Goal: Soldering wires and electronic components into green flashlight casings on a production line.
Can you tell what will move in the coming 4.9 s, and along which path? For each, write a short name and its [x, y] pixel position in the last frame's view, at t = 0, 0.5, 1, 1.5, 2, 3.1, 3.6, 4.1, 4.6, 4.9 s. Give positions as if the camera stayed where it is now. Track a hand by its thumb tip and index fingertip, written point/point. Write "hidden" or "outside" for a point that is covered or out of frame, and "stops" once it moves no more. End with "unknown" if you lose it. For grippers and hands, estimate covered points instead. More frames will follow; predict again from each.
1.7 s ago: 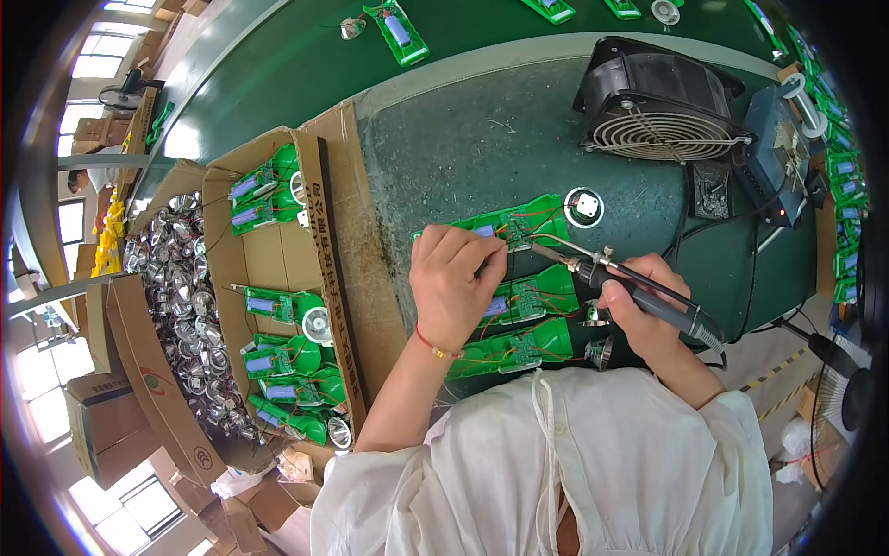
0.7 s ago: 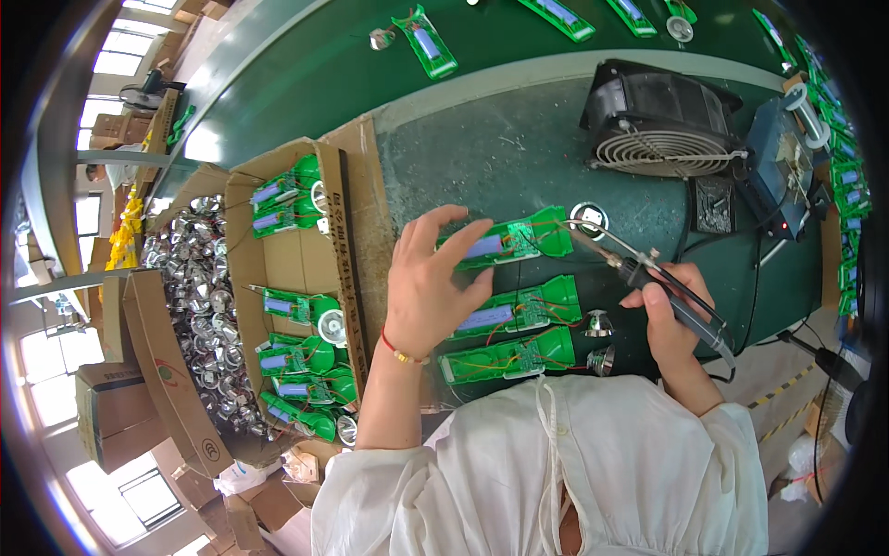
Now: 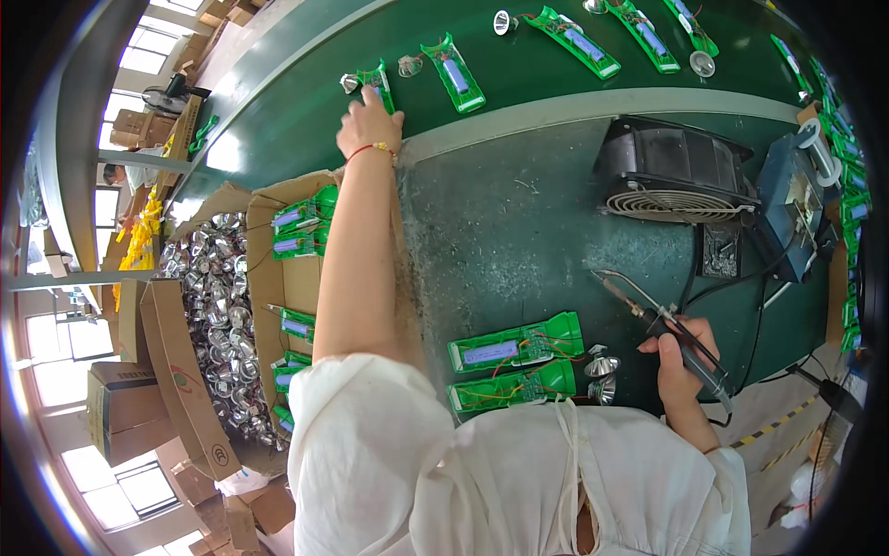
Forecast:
soldering iron with solder feed tube: [681, 347] [690, 343] [673, 367] [672, 369] [658, 372] [644, 378] [643, 376] [653, 378] [657, 374] [663, 372]
green flashlight casing with battery and reflector: [376, 90] [464, 77] stops
green flashlight casing with battery and reflector: [517, 345] [533, 330] [538, 325] [540, 317] stops
left hand: [401, 115]/[372, 100] [492, 343]/[508, 303] [520, 321]/[518, 315] [532, 315]/[530, 274] [535, 307]/[541, 298] [530, 308]/[532, 304] [531, 309]/[533, 305] [531, 308]/[531, 306] [515, 330]/[507, 322] [519, 388]/[529, 372]
right hand: [661, 332]/[667, 326] [679, 332]/[683, 320] [664, 354]/[669, 343] [656, 358]/[661, 346] [640, 364]/[649, 352] [613, 365]/[622, 355] [616, 363]/[624, 354] [634, 362]/[641, 356] [640, 360]/[646, 353] [643, 362]/[652, 353]

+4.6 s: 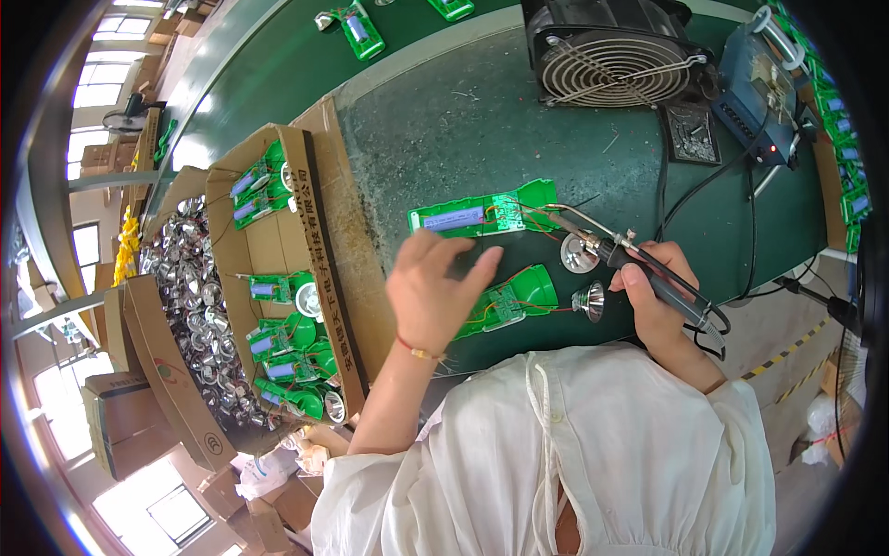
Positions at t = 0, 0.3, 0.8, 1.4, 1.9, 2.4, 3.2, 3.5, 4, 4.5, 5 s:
soldering iron with solder feed tube: [650, 278] [656, 274] [649, 282] [636, 282] [635, 284] [644, 281] [682, 239] [666, 235] [662, 228] [673, 250] [711, 252]
green flashlight casing with battery and reflector: [485, 213] [485, 213] [485, 213] [485, 213] [485, 213] [485, 213] [412, 137] [319, 45] stops
green flashlight casing with battery and loose red wire: [256, 174] [256, 174] [256, 174] [256, 174] [256, 174] [256, 174] [256, 174] [256, 174] [260, 173] [233, 177] [465, 181]
green flashlight casing with battery and reflector: [261, 204] [261, 204] [261, 204] [261, 204] [261, 204] [261, 204] [261, 204] [261, 204] [261, 204] [263, 203] [460, 234]
left hand: [479, 251]/[468, 243] [493, 313]/[500, 292] [451, 230]/[449, 210] [488, 233]/[485, 229] [487, 237]/[487, 234] [486, 238]/[487, 234] [394, 189]/[379, 160] [355, 64]/[324, 62] [280, 185]/[277, 169] [250, 189]/[257, 172] [523, 200]/[518, 195]
right hand: [627, 263]/[633, 256] [630, 265]/[639, 254] [623, 269]/[629, 260] [607, 270]/[616, 262] [602, 269]/[611, 259] [615, 271]/[625, 259] [660, 222]/[663, 216] [651, 226]/[654, 221] [643, 218]/[647, 212] [655, 237]/[660, 233] [699, 236]/[700, 228]

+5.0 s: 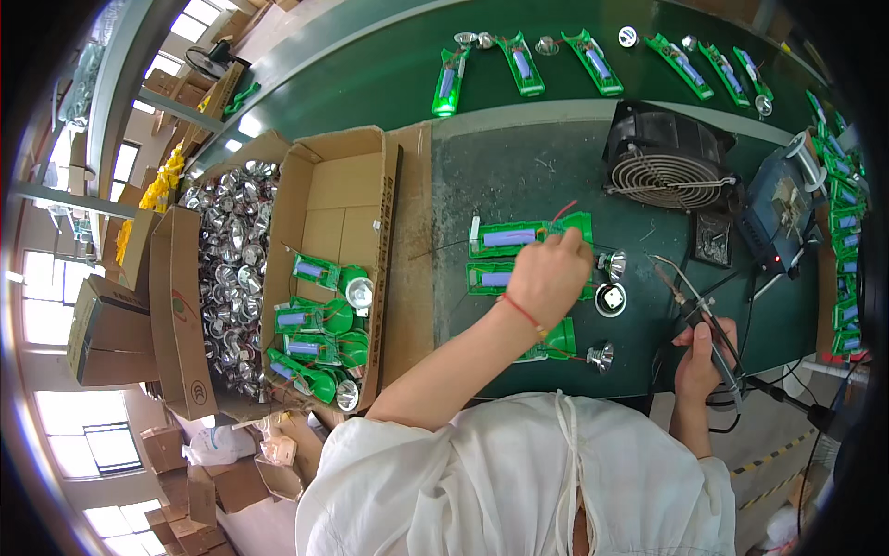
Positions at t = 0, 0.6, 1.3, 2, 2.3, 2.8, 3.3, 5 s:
soldering iron with solder feed tube: [708, 336] [693, 334] [698, 337] [693, 334] [698, 332] [703, 318] [698, 318] [691, 345]
green flashlight casing with battery and reflector: [511, 277] [535, 284] stops
left hand: [571, 263]/[569, 257] [477, 224]/[475, 213] [478, 226]/[480, 218] [482, 244]/[478, 241] [484, 247]/[482, 241] [496, 225]/[499, 222] [296, 207]/[280, 210] [472, 278]/[470, 271]
right hand: [701, 321]/[703, 316] [686, 320]/[687, 314] [690, 324]/[692, 316] [687, 322]/[689, 314] [689, 318]/[691, 312] [699, 303]/[698, 296] [693, 300]/[693, 295] [686, 333]/[688, 324]

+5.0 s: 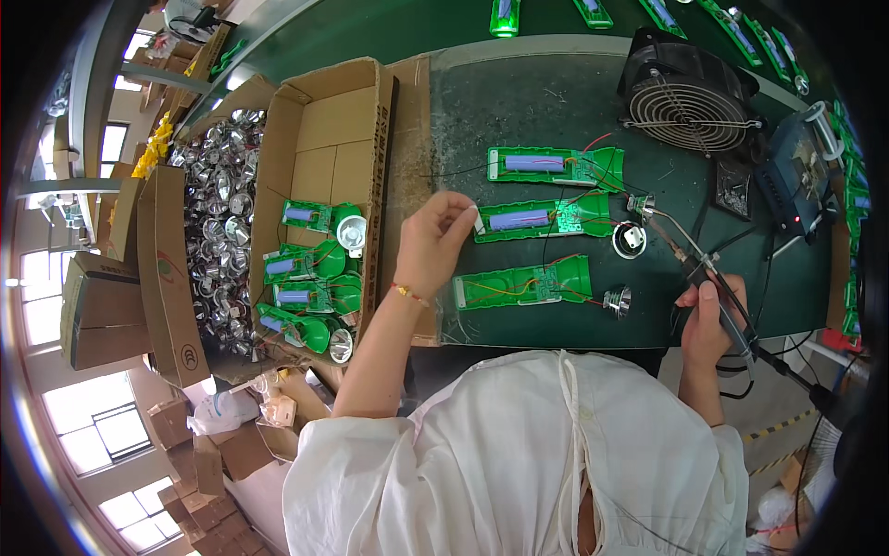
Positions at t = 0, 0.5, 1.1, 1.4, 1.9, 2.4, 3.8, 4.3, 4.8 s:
soldering iron with solder feed tube: [711, 295] [708, 298] [700, 280] [705, 282] [702, 273] [703, 276] [651, 249] [675, 261] [652, 252]
left hand: [472, 214]/[469, 207] [472, 221]/[471, 218] [467, 236]/[469, 219] [471, 235]/[476, 220] [531, 189]/[543, 149] [513, 181]/[512, 171] [537, 179]/[537, 173] stops
right hand: [706, 281]/[708, 272] [698, 277]/[700, 272] [696, 273]/[696, 272] [708, 280]/[702, 274] [692, 263]/[697, 256] [684, 260]/[691, 252] [622, 228]/[631, 228] [651, 239]/[658, 234] [619, 228]/[626, 224]

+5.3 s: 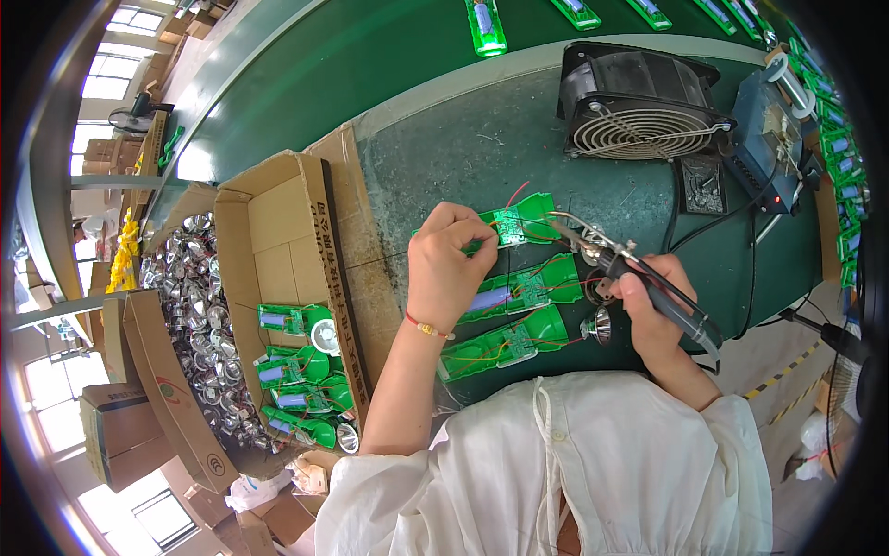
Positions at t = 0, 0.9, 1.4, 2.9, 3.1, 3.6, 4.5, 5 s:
soldering iron with solder feed tube: [651, 292] [685, 310] [658, 309] [636, 290] [633, 291] [632, 292] [675, 267] [684, 281]
green flashlight casing with battery and loose red wire: [495, 227] [495, 227] [495, 227] [495, 227] [495, 227] [495, 227] [460, 155] [380, 77]
left hand: [490, 237]/[489, 231] [487, 236]/[486, 231] [405, 272]/[403, 270] [494, 249]/[494, 245] [493, 250]/[492, 246] [491, 251]/[492, 246] [418, 205]/[420, 159] [385, 120]/[363, 102]
right hand: [626, 274]/[634, 265] [666, 297]/[677, 281] [633, 303]/[643, 284] [598, 278]/[609, 268] [600, 277]/[609, 268] [593, 280]/[603, 273] [657, 249]/[661, 245] [667, 262]/[668, 255]

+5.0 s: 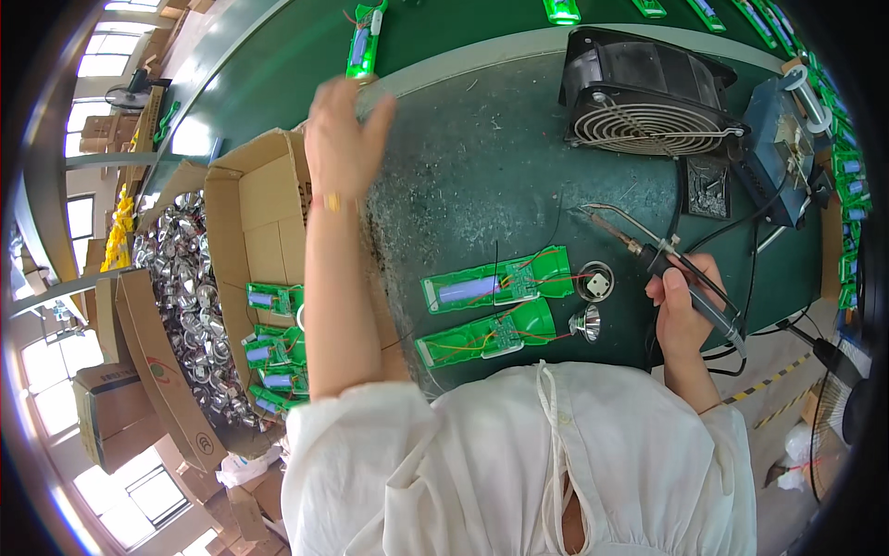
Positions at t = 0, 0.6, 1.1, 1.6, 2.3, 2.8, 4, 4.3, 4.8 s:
soldering iron with solder feed tube: [683, 286] [656, 329] [666, 327] [647, 335] [639, 342] [634, 338] [642, 341] [649, 339] [652, 341]
left hand: [388, 96]/[367, 76] [494, 273]/[490, 263] [532, 372]/[537, 346] [495, 282]/[500, 267] [500, 283]/[502, 274] [508, 285]/[509, 280] [510, 282]/[511, 279] [496, 298]/[497, 294] [467, 286]/[465, 274]
right hand: [669, 265]/[671, 258] [636, 317]/[644, 308] [647, 313]/[654, 305] [621, 323]/[630, 312] [609, 333]/[620, 317] [602, 327]/[615, 316] [614, 327]/[624, 318] [623, 327]/[633, 318] [624, 329]/[633, 318]

